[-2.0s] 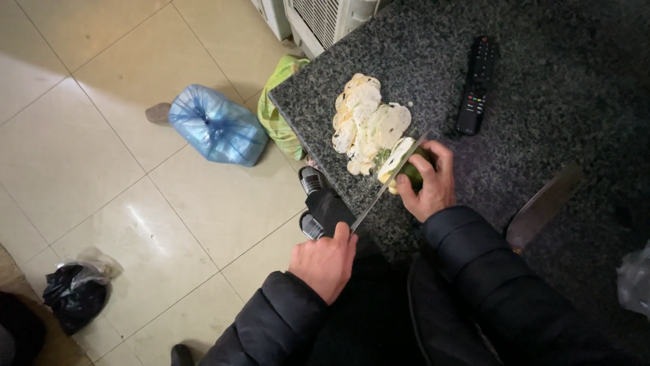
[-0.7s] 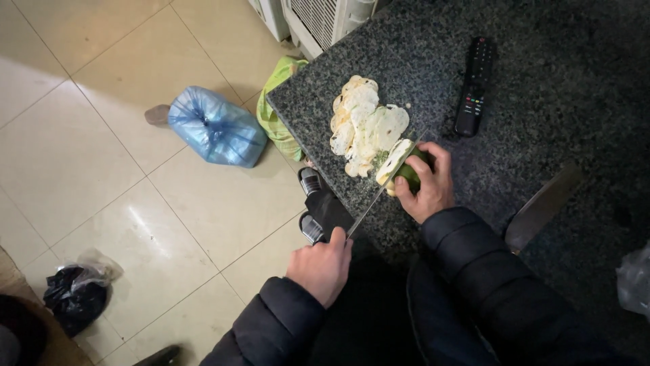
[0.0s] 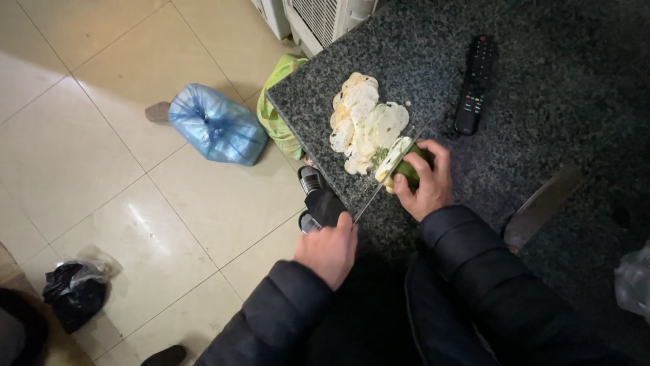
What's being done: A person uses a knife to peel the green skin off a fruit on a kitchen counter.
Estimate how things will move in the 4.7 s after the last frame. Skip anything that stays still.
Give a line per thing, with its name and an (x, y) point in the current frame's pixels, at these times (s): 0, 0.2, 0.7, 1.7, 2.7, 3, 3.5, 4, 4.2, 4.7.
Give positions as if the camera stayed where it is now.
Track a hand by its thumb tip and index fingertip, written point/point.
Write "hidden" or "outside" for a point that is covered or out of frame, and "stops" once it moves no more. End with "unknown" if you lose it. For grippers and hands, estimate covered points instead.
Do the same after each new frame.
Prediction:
left hand: (358, 232)/(346, 234) (353, 237)/(340, 239) (349, 235)/(335, 239) (354, 241)/(339, 246) (350, 239)/(337, 244) (359, 226)/(346, 231) (350, 237)/(339, 239) (346, 238)/(336, 240) (353, 225)/(346, 220) (352, 230)/(346, 227)

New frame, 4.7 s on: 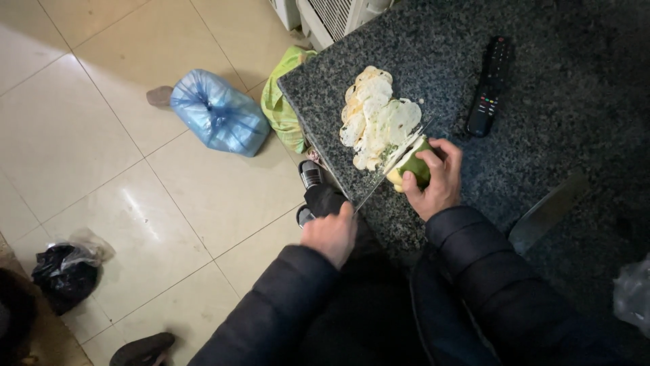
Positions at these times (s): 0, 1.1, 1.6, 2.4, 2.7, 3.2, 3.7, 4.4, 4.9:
long thin knife: (388, 173) (365, 199) (365, 204) (351, 219) (343, 219) (344, 194) (340, 200) (395, 190) (407, 193)
green-skinned fruit piece: (412, 164) (416, 167) (425, 170) (446, 174) (455, 191) (443, 187) (434, 186) (427, 172) (420, 174)
left hand: (356, 226)/(350, 222) (328, 259)/(318, 254) (326, 263)/(314, 255) (328, 260)/(312, 256) (316, 257)/(299, 253) (310, 237)/(297, 234) (312, 239)/(297, 241) (361, 252)/(348, 245) (378, 249)/(363, 245)
right hand: (409, 170)/(419, 157) (411, 173)/(431, 157) (422, 176)/(442, 157) (451, 178)/(472, 166) (466, 200)/(485, 185) (449, 202)/(468, 182) (419, 201)/(454, 168) (425, 184)/(438, 168) (424, 177)/(427, 167)

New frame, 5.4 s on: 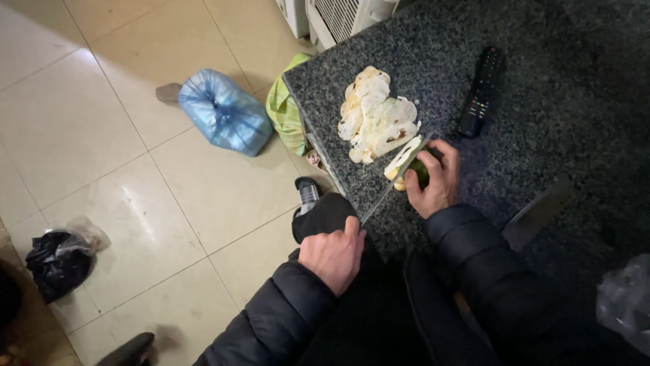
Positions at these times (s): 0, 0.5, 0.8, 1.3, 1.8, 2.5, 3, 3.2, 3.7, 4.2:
left hand: (364, 239)/(351, 236) (363, 238)/(348, 237) (361, 238)/(348, 238) (362, 233)/(348, 234) (363, 233)/(348, 234) (365, 226)/(351, 227) (361, 232)/(347, 231) (364, 228)/(352, 225) (366, 225)/(354, 222) (360, 230)/(347, 228)

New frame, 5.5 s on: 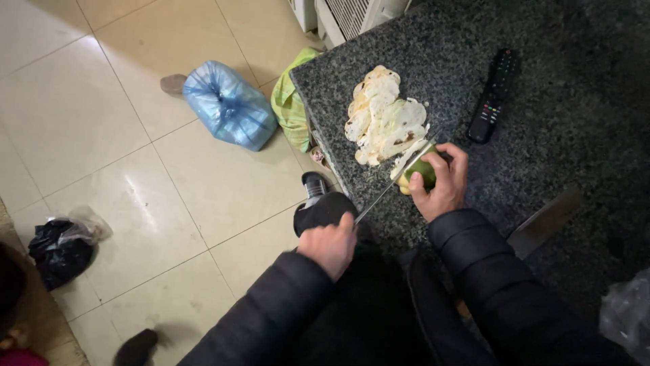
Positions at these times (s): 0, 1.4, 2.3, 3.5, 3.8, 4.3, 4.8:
long thin knife: (393, 182) (382, 186) (351, 195) (391, 172) (388, 170) (366, 161) (359, 162)
green-skinned fruit piece: (418, 169) (418, 169) (437, 164) (414, 191) stops
left hand: (353, 236)/(346, 232) (344, 238)/(332, 237) (307, 245)/(295, 237) (351, 229)/(363, 254) (351, 226)/(364, 250) (336, 219)/(352, 243) (341, 220)/(339, 235)
right hand: (418, 172)/(424, 158) (418, 171)/(425, 158) (440, 171)/(450, 156) (417, 137)/(413, 154) (405, 148)/(402, 168) (432, 134)/(410, 149) (416, 131)/(410, 155)

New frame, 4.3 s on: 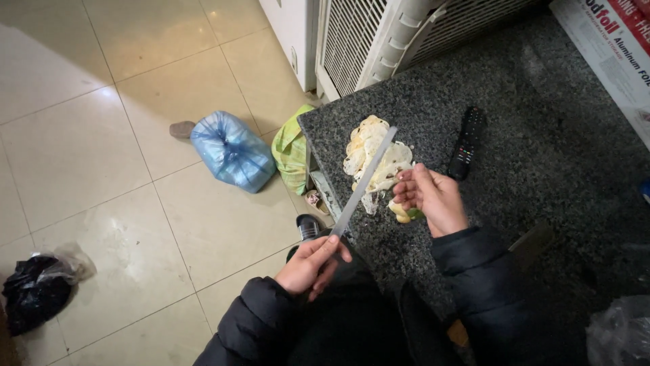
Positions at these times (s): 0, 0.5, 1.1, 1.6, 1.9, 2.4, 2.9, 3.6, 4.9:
long thin knife: (362, 186) (355, 189) (360, 197) (350, 198) (356, 201) (355, 201) (355, 202) (357, 206) (369, 211)
green-skinned fruit piece: (404, 209) (404, 209) (404, 209) (404, 209) (410, 199) (424, 196) (442, 200) (428, 215) (422, 209)
left hand: (336, 236)/(349, 260) (340, 240)/(337, 256) (324, 248)/(311, 242) (321, 252)/(307, 255) (328, 256)/(312, 257) (329, 256)/(313, 258) (327, 258)/(312, 259) (328, 260)/(314, 260) (338, 262)/(327, 259)
right hand: (417, 166)/(399, 178) (403, 164)/(399, 184) (399, 167)/(408, 185) (422, 179)/(438, 160) (394, 214)/(431, 175) (412, 218)/(455, 191) (420, 219)/(476, 201) (434, 228)/(433, 187) (415, 221)/(433, 187)

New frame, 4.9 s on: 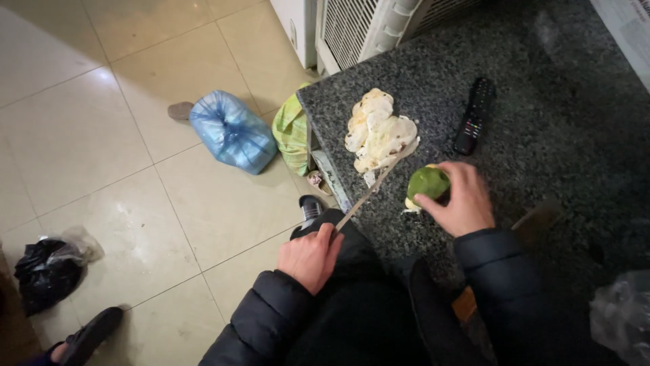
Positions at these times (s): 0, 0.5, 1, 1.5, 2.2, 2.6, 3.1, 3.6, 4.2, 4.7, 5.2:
long thin knife: (372, 189) (387, 197) (386, 194) (383, 197) (389, 189) (389, 188) (379, 196) (387, 191) stops
left hand: (341, 241)/(330, 238) (362, 241)/(350, 237) (360, 241)/(347, 237) (355, 241)/(343, 239) (360, 232)/(350, 232) (358, 231)/(350, 230) (344, 242)/(336, 240) (358, 235)/(347, 235) (358, 241)/(346, 239) stops
right hand: (419, 199)/(438, 164) (411, 195)/(420, 162) (407, 194)/(417, 166) stops

